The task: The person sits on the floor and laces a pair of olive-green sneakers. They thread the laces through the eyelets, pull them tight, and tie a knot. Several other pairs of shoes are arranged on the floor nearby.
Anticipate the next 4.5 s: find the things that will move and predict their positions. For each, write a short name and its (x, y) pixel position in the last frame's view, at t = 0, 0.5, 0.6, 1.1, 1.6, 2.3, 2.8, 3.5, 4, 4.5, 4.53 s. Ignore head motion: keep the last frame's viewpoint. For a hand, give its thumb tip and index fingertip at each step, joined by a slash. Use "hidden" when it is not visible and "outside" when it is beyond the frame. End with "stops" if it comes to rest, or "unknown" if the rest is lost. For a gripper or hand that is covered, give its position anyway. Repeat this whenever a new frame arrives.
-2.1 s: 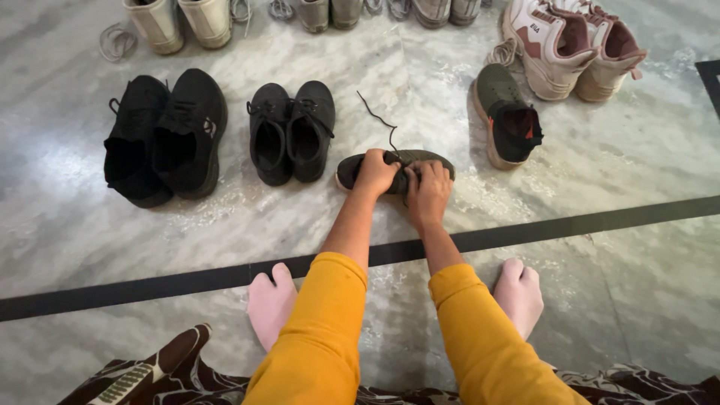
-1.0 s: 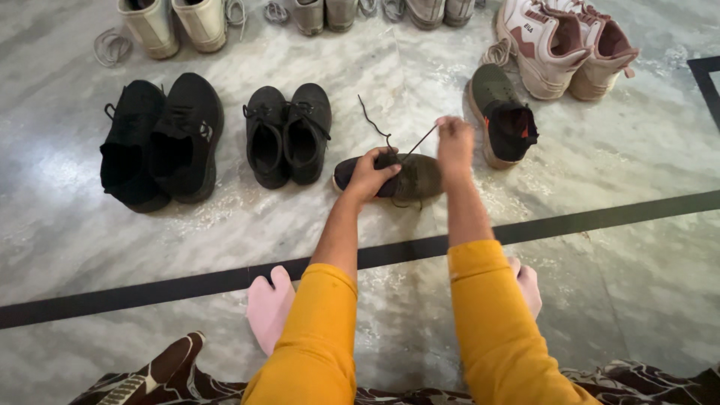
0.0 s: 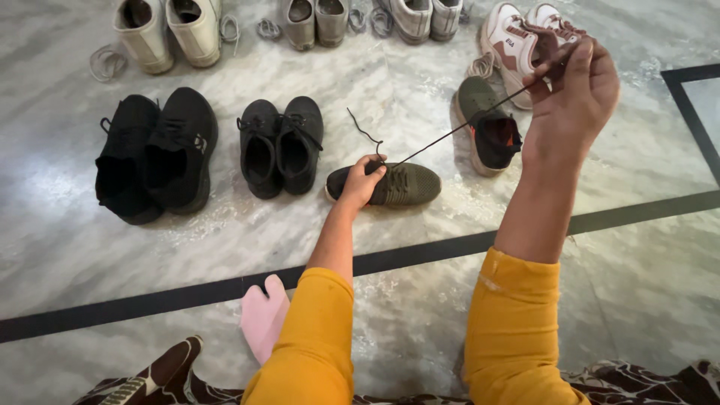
dark shoelace: (419, 153) (415, 157) (416, 159) (395, 163) (393, 159) (396, 163) (393, 159) stops
left hand: (384, 168)/(383, 160) (382, 194)/(371, 148) (374, 199)/(377, 149) (372, 188)/(374, 143) (382, 179)/(382, 166) (385, 183)/(382, 158) (385, 184)/(382, 162) (388, 181)/(382, 154) (385, 183)/(380, 151) stops
right hand: (591, 45)/(575, 51) (546, 45)/(538, 48) (527, 49)/(523, 52) (409, 140)/(409, 150) (396, 170)/(390, 160) (406, 172)/(406, 163) (407, 167)/(404, 160) (393, 162)/(390, 154) (393, 166)/(395, 155) (393, 171)/(396, 166) (394, 172)/(396, 167)

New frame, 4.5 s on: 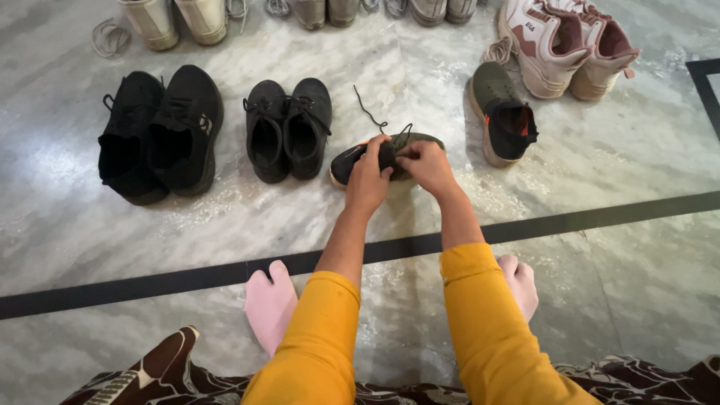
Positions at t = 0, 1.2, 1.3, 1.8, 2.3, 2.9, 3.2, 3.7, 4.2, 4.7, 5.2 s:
olive-green sneaker: (387, 160) (393, 147) (393, 147) (380, 144) (376, 144) (374, 141) (369, 133) (381, 139) (379, 145) (394, 159) (391, 162)
dark shoelace: (397, 144) (395, 137) (395, 137) (389, 134) (396, 137) (404, 133) (402, 132) (405, 131) (405, 130) (411, 135) (396, 136)
left hand: (392, 170)/(385, 136) (381, 141)/(375, 134) (380, 143)/(375, 137) (382, 145)/(370, 135) (381, 143)/(368, 134) (376, 148)/(361, 132) (367, 142)/(351, 130) (383, 152)/(364, 143) (371, 152)/(364, 141) (388, 148)/(390, 141) (389, 148)/(380, 142)
right hand: (401, 160)/(403, 155) (402, 156)/(407, 153) (403, 156)/(408, 155) (412, 152)/(418, 147) (470, 100)/(481, 95) (546, 61)/(549, 64) (589, 80)/(587, 87) (534, 47)/(536, 46) (527, 53)/(532, 49) (449, 56)/(451, 54) (389, 79)/(395, 70)

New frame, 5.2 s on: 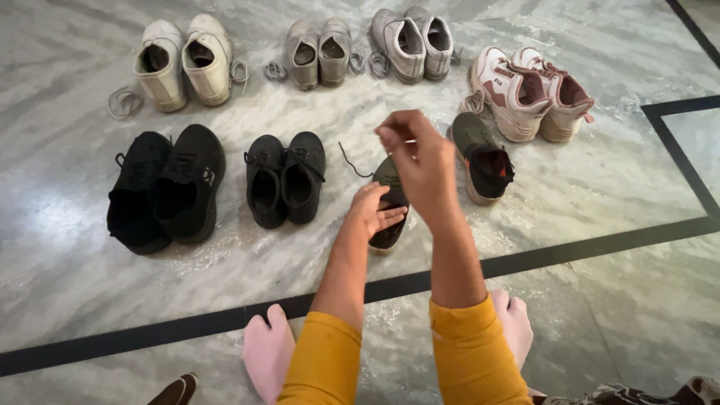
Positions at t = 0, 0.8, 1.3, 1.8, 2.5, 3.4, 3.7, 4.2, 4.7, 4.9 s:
olive-green sneaker: (388, 202) (391, 206) (391, 206) (391, 206) (391, 206) (405, 200) (394, 201) (393, 201) (393, 212) (393, 212)
dark shoelace: (391, 180) (415, 189) (404, 179) (418, 166) (421, 166) (434, 155) (409, 158) (407, 160) (414, 168) (421, 161)
left hand: (385, 189)/(376, 184) (378, 172)/(380, 183) (399, 133)/(403, 129) (425, 132)/(425, 125) (430, 138)/(429, 131) (415, 217)/(382, 202) (409, 216)/(378, 200) (391, 221)/(374, 197) (407, 165)/(401, 168) (423, 186)/(420, 180)
right hand: (383, 133)/(388, 125) (531, 116)/(533, 118) (461, 114)/(462, 111) (436, 122)/(437, 114) (441, 122)/(441, 117) (477, 95)/(480, 89) (424, 103)/(431, 96) (420, 104)/(426, 99) (443, 97)/(446, 94) (440, 99)/(441, 94)

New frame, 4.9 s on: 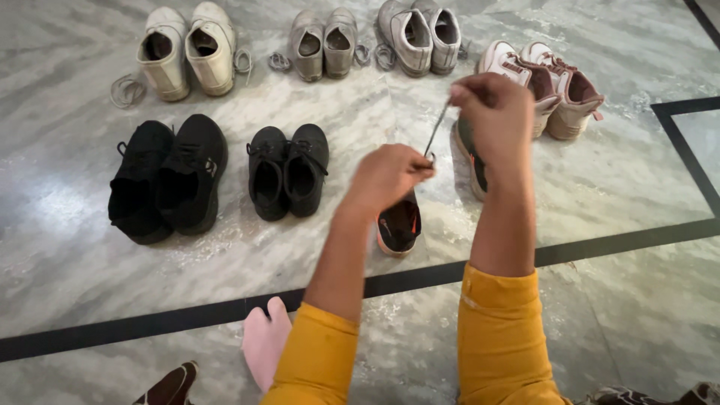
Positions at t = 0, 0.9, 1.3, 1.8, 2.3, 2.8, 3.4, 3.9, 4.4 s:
dark shoelace: (429, 152) (403, 190) (403, 185) stops
left hand: (429, 177)/(426, 171) (388, 180)/(403, 165) (396, 187)/(395, 185) (398, 184)/(397, 180) (392, 181)/(393, 176) (396, 185)/(396, 181) (395, 180)/(392, 181) (388, 179)/(386, 179) (372, 174)/(372, 169)
right hand: (452, 89)/(453, 83) (415, 197)/(414, 190) (417, 184)/(416, 179) (407, 184)/(409, 179) (413, 187)/(416, 181) (414, 186)/(418, 180) (401, 191)/(411, 184) (418, 182)/(419, 169) (441, 183)/(440, 175)

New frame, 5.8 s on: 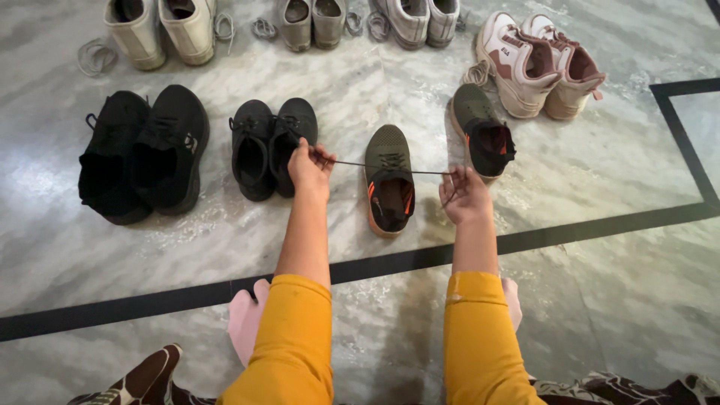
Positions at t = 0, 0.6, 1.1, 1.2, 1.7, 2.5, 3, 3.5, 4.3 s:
left hand: (302, 139)/(311, 149) (367, 172)/(379, 169) (363, 168)/(367, 171) (365, 175)/(366, 174) (375, 146)/(378, 158) (352, 148)/(361, 158) (359, 148)/(366, 158) (355, 155)/(362, 165) (390, 160)/(380, 151)
right hand: (470, 168)/(463, 167) (414, 177)/(416, 170) (423, 171)/(426, 170) (422, 177)/(423, 175) (425, 156)/(421, 159) (439, 156)/(429, 161) (406, 176)/(408, 172) (415, 170)/(407, 178) (402, 164)/(405, 155)

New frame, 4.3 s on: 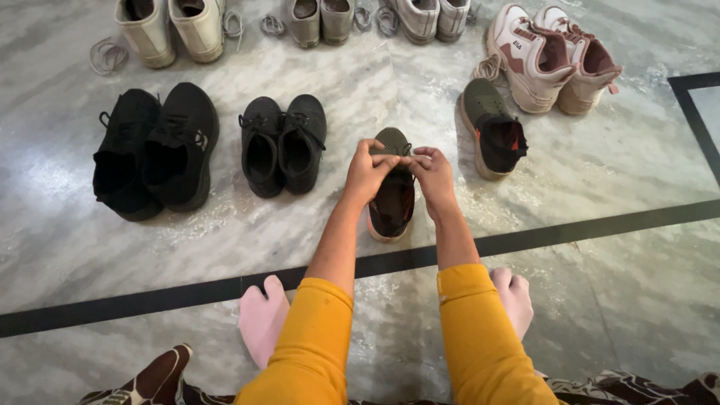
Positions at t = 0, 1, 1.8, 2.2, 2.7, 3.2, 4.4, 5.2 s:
olive-green sneaker: (390, 186) (390, 186) (390, 186) (390, 186) (390, 186) (390, 186) (390, 186) (371, 149)
dark shoelace: (399, 158) (402, 162) (392, 162) (390, 164) (394, 160) (388, 167) (387, 171) (380, 136)
left hand: (396, 156)/(385, 147) (398, 158)/(398, 156) (390, 163)/(388, 160) (388, 155)/(391, 166) (391, 151)/(394, 157) (354, 158)/(347, 164) (346, 167)/(343, 173) (377, 165)/(363, 164)
right hand: (407, 160)/(411, 151) (408, 165)/(412, 159) (398, 167)/(399, 160) (399, 162)/(402, 156) (400, 159)/(404, 156) (419, 168)/(424, 168) (425, 175)/(424, 177) (400, 165)/(402, 163)

